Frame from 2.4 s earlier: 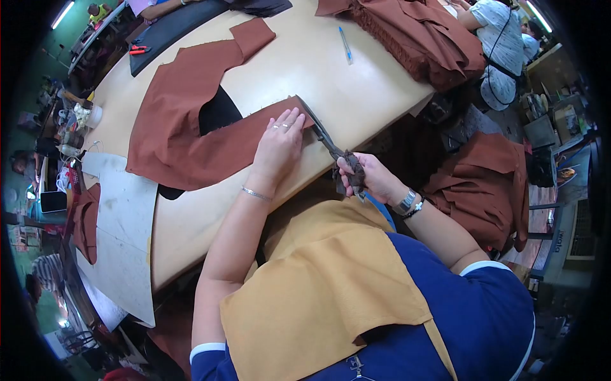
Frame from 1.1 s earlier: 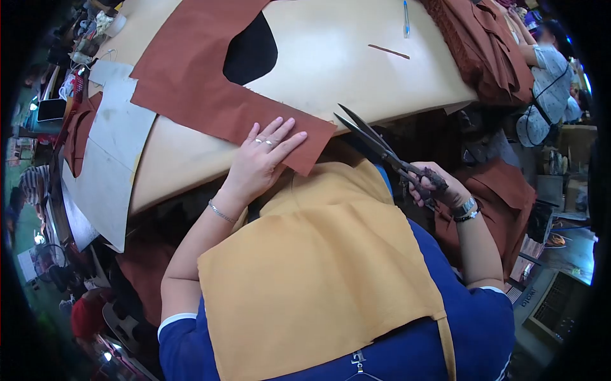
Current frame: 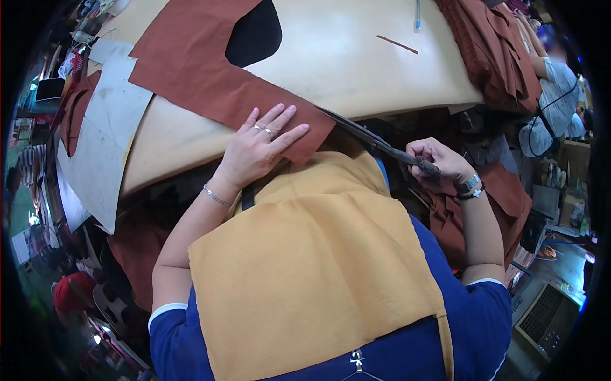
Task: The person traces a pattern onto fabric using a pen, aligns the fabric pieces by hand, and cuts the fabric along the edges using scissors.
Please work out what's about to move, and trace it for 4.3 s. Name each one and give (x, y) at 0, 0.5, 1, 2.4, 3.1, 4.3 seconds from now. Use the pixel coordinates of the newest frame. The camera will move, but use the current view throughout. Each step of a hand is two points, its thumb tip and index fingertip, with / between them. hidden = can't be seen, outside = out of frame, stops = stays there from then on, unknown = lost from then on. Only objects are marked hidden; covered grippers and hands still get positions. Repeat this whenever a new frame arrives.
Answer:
large dark tailor's scissors: (387, 149) (373, 143) (365, 138) (344, 129) (336, 128) (333, 127)
rust-brown U-shaped fabric piece: (191, 48) (190, 42) hidden (198, 36) (202, 38) (208, 44)
right hand: (408, 172)/(416, 168) (400, 166)/(408, 164) (393, 160)/(400, 160) (362, 147)/(371, 149) (356, 148)/(365, 148) (355, 147)/(363, 149)

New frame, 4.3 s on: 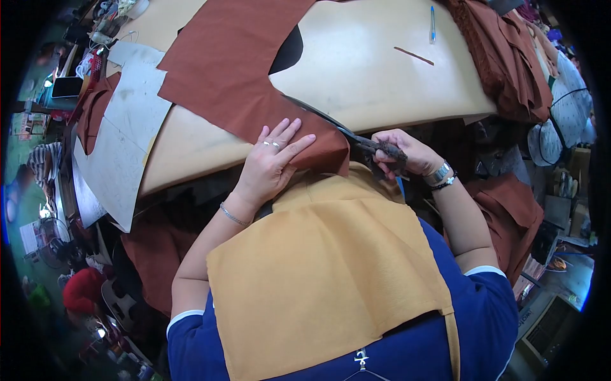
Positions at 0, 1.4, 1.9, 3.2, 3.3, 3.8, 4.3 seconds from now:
large dark tailor's scissors: (353, 137) (354, 145) (352, 142) (354, 150) (355, 149) (348, 145) (413, 114)
rust-brown U-shaped fabric piece: (232, 52) (237, 53) (239, 54) (238, 52) (241, 48) (249, 32) (265, 35)
right hand: (374, 157)/(381, 159) (368, 156)/(368, 163) (369, 151)/(367, 161) (356, 157)/(359, 164) (355, 157)/(359, 165) (358, 166)/(360, 172) (423, 148)/(425, 149)

